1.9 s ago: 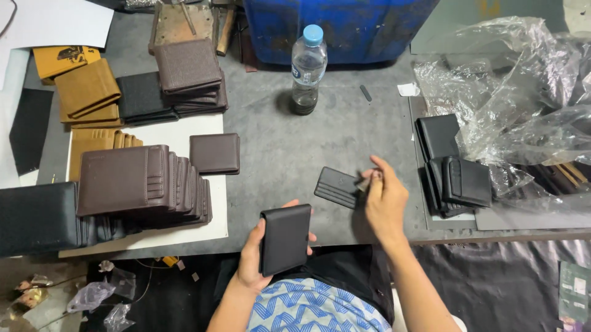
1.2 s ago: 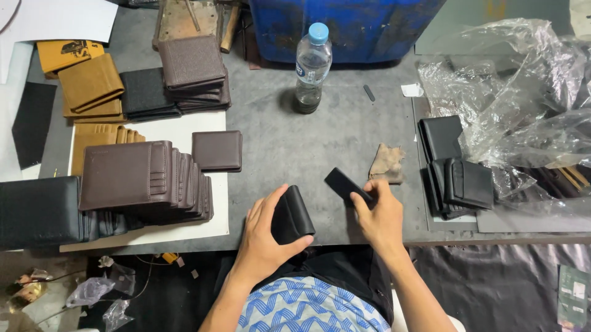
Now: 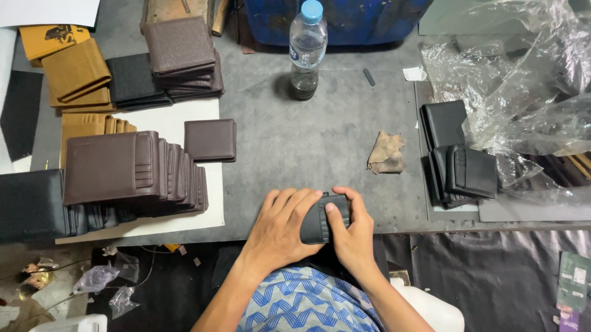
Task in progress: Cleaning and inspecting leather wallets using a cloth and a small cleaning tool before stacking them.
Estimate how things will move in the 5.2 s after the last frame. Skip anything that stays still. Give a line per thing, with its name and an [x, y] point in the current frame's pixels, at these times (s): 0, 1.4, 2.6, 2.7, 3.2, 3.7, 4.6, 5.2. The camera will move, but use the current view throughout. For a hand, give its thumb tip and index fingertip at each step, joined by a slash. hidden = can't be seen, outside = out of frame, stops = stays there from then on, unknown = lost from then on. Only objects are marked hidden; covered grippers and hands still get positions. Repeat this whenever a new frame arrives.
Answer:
black leather bifold wallet: [316, 221] [293, 216] [80, 305] [80, 308] [10, 245] [38, 204] hidden hidden
left hand: [324, 240]/[322, 191] [251, 196]/[278, 187] outside/[69, 312] outside/[40, 317] outside [12, 228]/[17, 224] [332, 222]/[335, 225] [375, 206]/[382, 203]
right hand: [332, 208]/[336, 189] [310, 216]/[318, 177] [106, 297]/[107, 289] [108, 287]/[103, 285] [108, 283]/[105, 280] [190, 269]/[188, 267] [382, 228]/[376, 220] [440, 191]/[520, 182]

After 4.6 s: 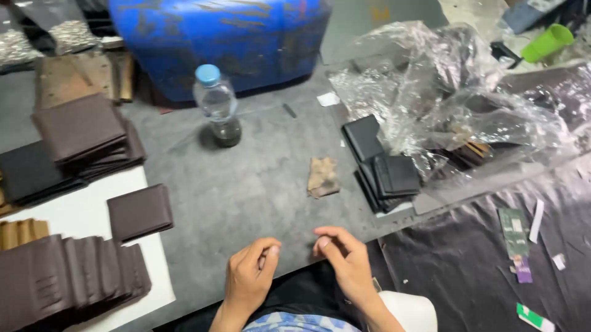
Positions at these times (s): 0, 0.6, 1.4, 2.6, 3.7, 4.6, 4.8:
small stained beige cloth: [322, 177] [322, 177] [312, 167] [206, 243] [209, 256] [245, 267] [251, 263]
black leather bifold wallet: [398, 175] [386, 173] [234, 253] [234, 233] [210, 233] [210, 241] [216, 247]
left hand: [273, 249]/[277, 250] [309, 220]/[316, 214] [204, 242]/[234, 217] [197, 242]/[226, 213] [178, 237]/[197, 202] [182, 268]/[180, 215] [206, 273]/[193, 222]
right hand: [322, 239]/[315, 233] [361, 189]/[417, 165] [316, 179]/[319, 178] [207, 280]/[203, 228] [208, 310]/[192, 273] [246, 251]/[250, 270] [243, 255]/[261, 273]

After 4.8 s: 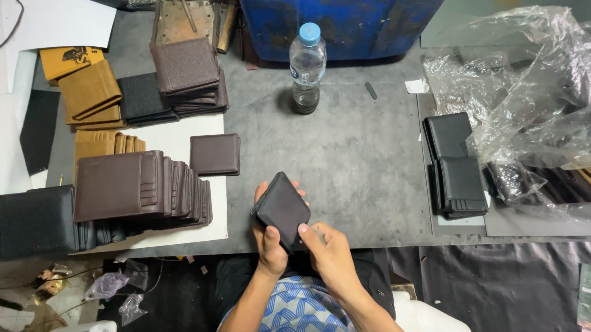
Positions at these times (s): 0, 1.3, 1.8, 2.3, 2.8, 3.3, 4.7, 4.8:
small stained beige cloth: [306, 235] [355, 221] [300, 215] [299, 221] [314, 211] [329, 196] [302, 190] [281, 223]
black leather bifold wallet: [282, 210] [271, 197] [273, 200] [273, 207] [280, 208] [278, 204] [294, 211] [301, 201]
left hand: [272, 230]/[268, 182] [237, 196]/[251, 170] [246, 204]/[253, 178] [246, 208]/[256, 182] [250, 207]/[266, 183] [247, 206]/[259, 178] [273, 192]/[299, 172] [270, 193]/[298, 172]
right hand: [301, 226]/[313, 247] [367, 216]/[358, 202] [297, 238]/[294, 224] [297, 250]/[292, 227] [309, 233]/[304, 217] [335, 207]/[328, 202] [292, 247]/[301, 196] [278, 280]/[275, 223]

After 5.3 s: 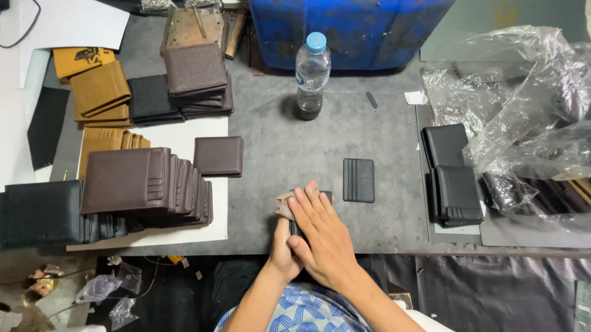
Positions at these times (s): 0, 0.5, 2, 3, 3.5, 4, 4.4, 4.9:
small stained beige cloth: [287, 204] [284, 210] [304, 196] [305, 205] [339, 252] [347, 234] [348, 209] [301, 209]
black leather bifold wallet: [307, 214] [303, 205] [289, 223] [295, 216] [281, 223] [288, 212] [290, 217] [279, 206]
left hand: [275, 196]/[302, 177] [284, 194]/[303, 174] [271, 204]/[295, 179] [270, 194]/[297, 175] [240, 187]/[259, 164] [247, 197]/[286, 171] [253, 210]/[286, 183] [258, 211]/[286, 188]
right hand: [288, 243]/[289, 202] [281, 250]/[288, 207] [284, 231]/[306, 187] [307, 223]/[319, 185] [337, 249]/[328, 251] [339, 235]/[336, 237] [350, 209]/[350, 199] [297, 223]/[293, 215]

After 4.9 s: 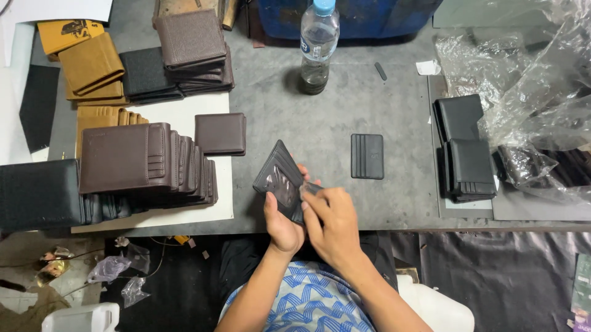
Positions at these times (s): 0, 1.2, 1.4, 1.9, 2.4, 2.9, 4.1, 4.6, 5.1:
small stained beige cloth: [309, 189] [287, 208] [286, 200] [309, 183] [347, 201] [315, 182] [324, 174] [295, 208] [328, 170]
black leather bifold wallet: [285, 186] [279, 180] [278, 185] [278, 189] [278, 194] [297, 193] [325, 228] [321, 223] [320, 231]
left hand: [265, 192]/[292, 168] [238, 189]/[271, 150] [230, 190]/[264, 153] [235, 194]/[274, 158] [224, 184]/[263, 152] [268, 191]/[307, 171] [297, 185]/[327, 173] [280, 187]/[324, 186] [301, 182]/[311, 189]
right hand: [305, 204]/[301, 195] [274, 262]/[292, 204] [276, 256]/[294, 194] [289, 240]/[315, 182] [350, 204]/[343, 197] [321, 192]/[317, 180] [333, 194]/[325, 180] [312, 224]/[298, 220] [338, 189]/[331, 179]

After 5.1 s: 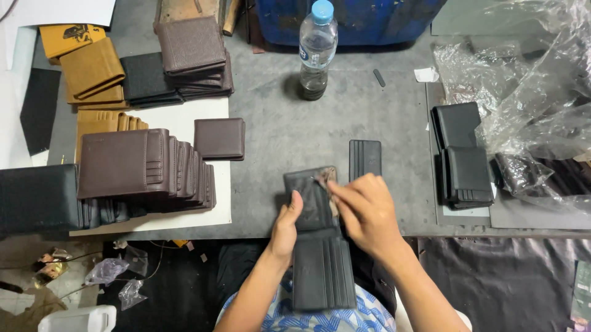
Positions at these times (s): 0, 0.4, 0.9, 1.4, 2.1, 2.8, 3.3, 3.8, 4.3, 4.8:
small stained beige cloth: [326, 177] [346, 185] [317, 200] [323, 177] [328, 195] [333, 212] [338, 219] [329, 190] [321, 189] [333, 171]
black leather bifold wallet: [318, 238] [301, 221] [297, 217] [302, 209] [285, 192] [291, 198] [298, 196] [301, 207] [306, 214] [307, 211]
left hand: [299, 188]/[309, 195] [294, 183]/[295, 174] [281, 178]/[286, 167] [289, 172]/[292, 162] [271, 157]/[275, 148] [270, 164]/[272, 152] [299, 188]/[265, 151] [315, 194]/[283, 160] [318, 202]/[295, 171] [318, 200]/[299, 168]
right hand: [336, 197]/[328, 187] [360, 189]/[351, 184] [322, 209]/[315, 203] [324, 190]/[319, 186] [317, 225]/[314, 223] [328, 212]/[320, 204] [321, 220]/[327, 206] [338, 197]/[334, 187] [327, 206]/[320, 195] [330, 185]/[331, 175]

